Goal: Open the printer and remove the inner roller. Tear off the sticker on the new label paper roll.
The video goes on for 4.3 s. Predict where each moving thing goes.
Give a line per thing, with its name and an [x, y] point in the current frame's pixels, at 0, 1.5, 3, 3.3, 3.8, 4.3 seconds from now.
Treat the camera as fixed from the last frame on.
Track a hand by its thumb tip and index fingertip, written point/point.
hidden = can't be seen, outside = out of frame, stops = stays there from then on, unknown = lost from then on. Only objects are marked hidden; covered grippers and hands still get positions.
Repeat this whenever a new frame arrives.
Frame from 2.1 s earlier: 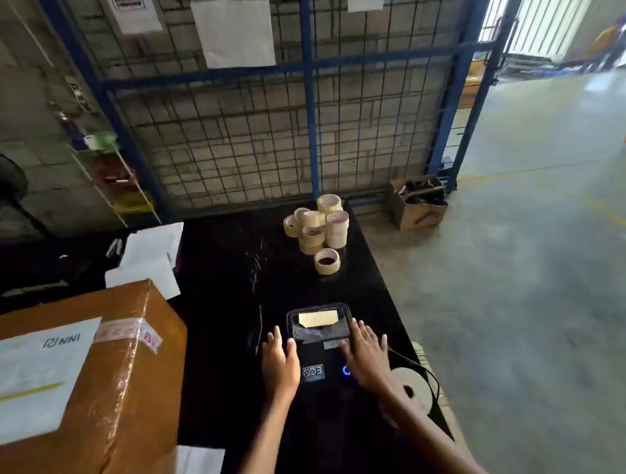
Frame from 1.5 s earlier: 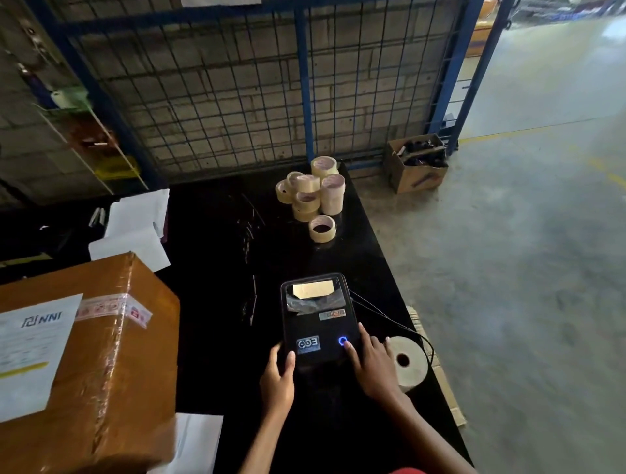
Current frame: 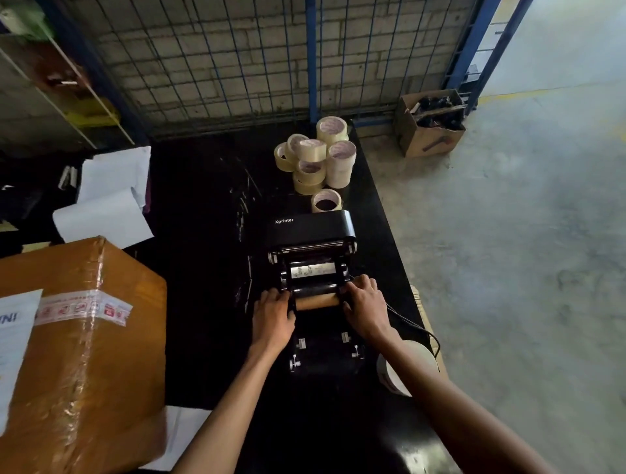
brown cardboard core: [317, 302] [357, 430] [321, 426] [320, 434] stops
white label paper roll: [407, 367] [407, 367] [407, 367] [407, 368] [410, 369] [392, 361]
black plastic roller spindle: [340, 298] [386, 414] [397, 436] [394, 436] [390, 436] [385, 435]
left hand: [292, 309]/[286, 291] [290, 426]/[268, 413] [325, 422]/[323, 401] [377, 376]/[379, 365] [390, 372]/[389, 360] [385, 359]/[379, 350]
right hand: [344, 304]/[341, 287] [389, 411]/[389, 411] [414, 427]/[426, 434] [401, 406]/[414, 369] [410, 398]/[422, 374] [411, 389]/[410, 368]

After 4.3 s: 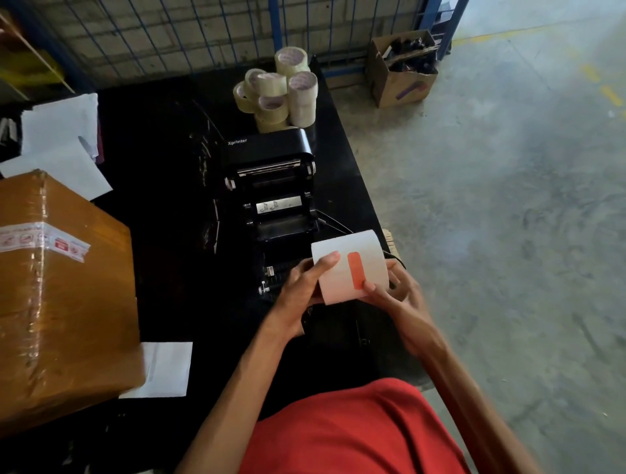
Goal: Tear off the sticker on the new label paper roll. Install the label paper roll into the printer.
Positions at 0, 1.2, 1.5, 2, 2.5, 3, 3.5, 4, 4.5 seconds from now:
white label paper roll: [350, 267] [305, 265] [298, 271] [296, 273] [294, 279] [300, 281] [322, 290] [329, 297] [338, 280]
orange sticker: [357, 270] [372, 290] [360, 293] stops
black plastic roller spindle: [350, 336] [350, 336] [350, 336] [350, 336] [357, 319] [362, 272] [356, 286] [328, 285] [301, 285]
left hand: [338, 255]/[338, 258] [294, 261]/[294, 258] [286, 266]/[284, 263] [283, 270]/[282, 267] [283, 275]/[282, 273] [290, 278]/[290, 274] [310, 289]/[304, 276] [325, 291]/[305, 275] [251, 314]/[259, 309]
right hand: [365, 282]/[366, 268] [381, 278]/[380, 279] [363, 288]/[366, 287] [371, 321]/[372, 319] [385, 322]/[382, 315] [392, 282]/[389, 273] [352, 285]/[347, 277] [354, 288]/[341, 293] [362, 275]/[346, 266]

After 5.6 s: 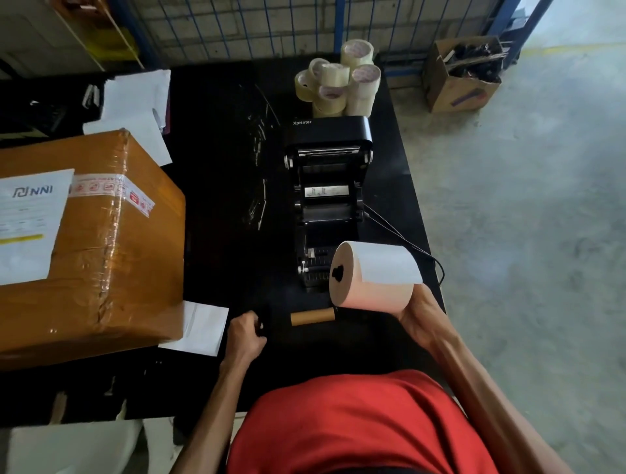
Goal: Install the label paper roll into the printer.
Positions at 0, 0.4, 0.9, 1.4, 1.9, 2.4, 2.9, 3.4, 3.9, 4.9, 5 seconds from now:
white label paper roll: [375, 277] [369, 269] [382, 250] [390, 229] [390, 221] [377, 197] [340, 196] [328, 219] stops
black spindle end cap: [259, 325] [319, 262] [340, 238] [349, 210] [349, 198] [324, 194] hidden hidden hidden hidden hidden
left hand: [263, 338]/[258, 328] [326, 283]/[324, 245] [339, 245]/[339, 227] [353, 229]/[341, 200] [352, 220]/[342, 190] [315, 202]/[320, 187] [296, 206]/[297, 209] [290, 228]/[293, 218] [296, 225]/[298, 222] [293, 217]/[297, 224] [294, 224]/[297, 229]
right hand: [396, 274]/[379, 267] [400, 261]/[379, 257] [409, 251]/[390, 242] [423, 240]/[391, 222] [405, 234]/[391, 215] [412, 194]/[414, 203] [380, 195]/[377, 187] [356, 222]/[354, 209] [356, 229]/[357, 217] [354, 222]/[354, 212] [354, 222]/[352, 213]

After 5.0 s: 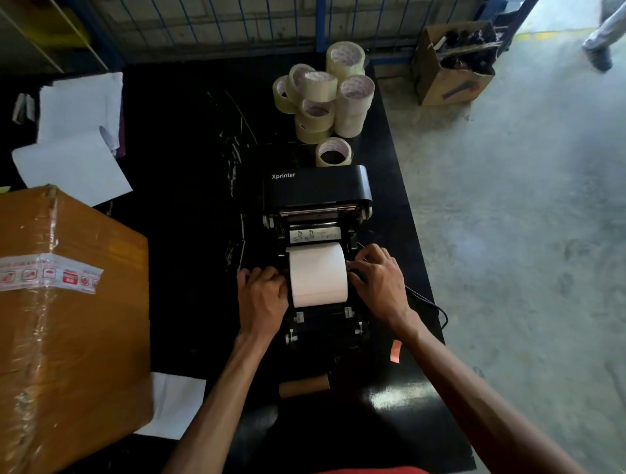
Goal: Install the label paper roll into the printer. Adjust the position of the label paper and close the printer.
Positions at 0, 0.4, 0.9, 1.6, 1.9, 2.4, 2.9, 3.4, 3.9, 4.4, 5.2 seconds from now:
left hand: [279, 284]/[282, 289] [295, 260]/[291, 240] [299, 288]/[297, 290] [298, 312]/[293, 310] [298, 306]/[282, 317] [302, 310]/[294, 306] [324, 339]/[309, 312] [316, 348]/[311, 323] [319, 341]/[315, 320] [316, 348]/[315, 324] [318, 350]/[317, 328]
right hand: [349, 278]/[347, 265] [325, 262]/[324, 237] [340, 286]/[334, 280] [344, 308]/[360, 302] [342, 300]/[361, 303] [345, 301]/[355, 295] [345, 311]/[353, 297] [337, 328]/[341, 324] [346, 321]/[347, 316] [342, 325]/[336, 312] [341, 328]/[341, 325]

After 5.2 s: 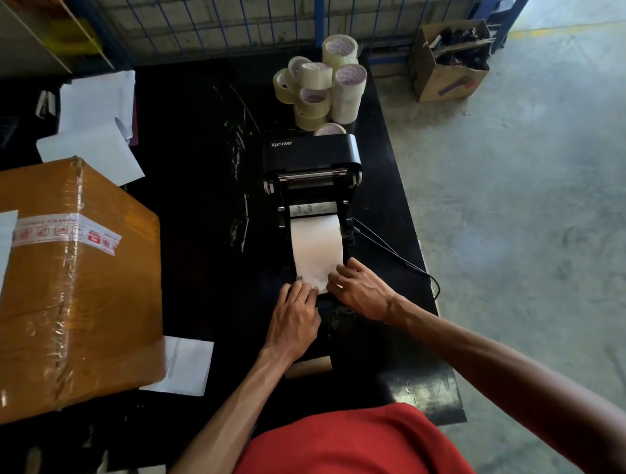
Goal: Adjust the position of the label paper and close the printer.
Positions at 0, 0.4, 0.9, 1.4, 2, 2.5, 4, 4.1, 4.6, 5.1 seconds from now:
black label printer lid: [312, 159] [312, 159] [312, 159] [312, 159] [315, 178] [321, 256] stops
left hand: [315, 308]/[315, 289] [316, 326]/[315, 313] [306, 302]/[305, 315] [307, 336]/[292, 351] [259, 168]/[279, 196] [290, 292]/[282, 295] [289, 295]/[280, 284] stops
right hand: [337, 287]/[337, 286] [336, 305]/[341, 305] [343, 298]/[345, 312] [350, 321]/[366, 345] [361, 137]/[356, 187] [361, 289]/[361, 276] [362, 291]/[365, 269] stops

